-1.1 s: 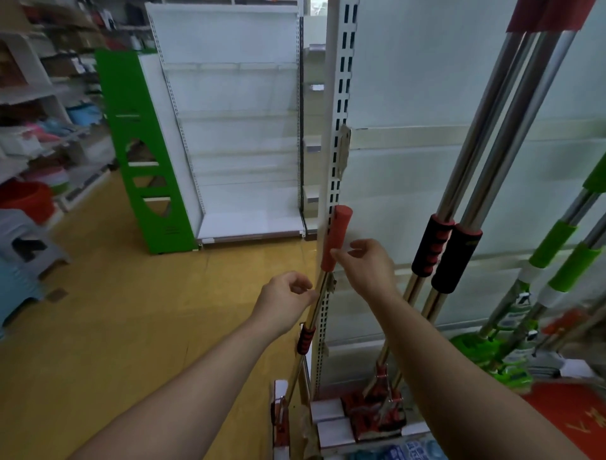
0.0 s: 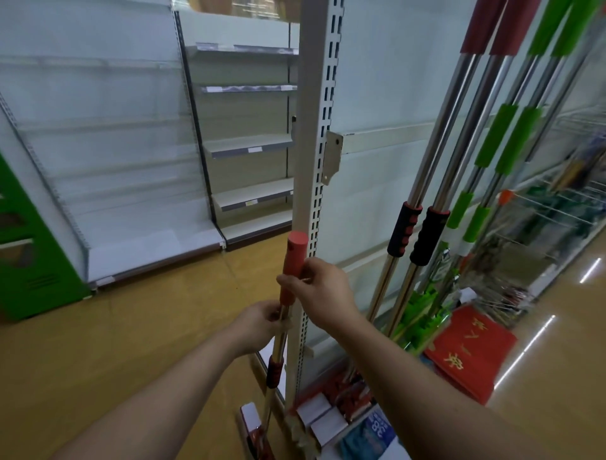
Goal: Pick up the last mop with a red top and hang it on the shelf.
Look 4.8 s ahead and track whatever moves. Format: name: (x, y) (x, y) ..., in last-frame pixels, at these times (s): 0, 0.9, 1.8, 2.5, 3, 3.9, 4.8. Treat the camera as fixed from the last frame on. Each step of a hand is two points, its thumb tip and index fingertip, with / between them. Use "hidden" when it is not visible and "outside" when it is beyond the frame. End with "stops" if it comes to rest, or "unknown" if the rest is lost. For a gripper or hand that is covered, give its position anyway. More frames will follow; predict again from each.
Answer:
mop with red top and steel handle: (277, 356) (351, 450) outside outside outside (584, 219) (541, 215)
left hand: (292, 320)/(290, 321) (363, 368)/(342, 373) outside outside outside (592, 91)/(551, 134) (563, 89)/(522, 132)
right hand: (279, 272)/(287, 270) (355, 296)/(346, 290) outside outside outside outside (578, 13)/(558, 31)

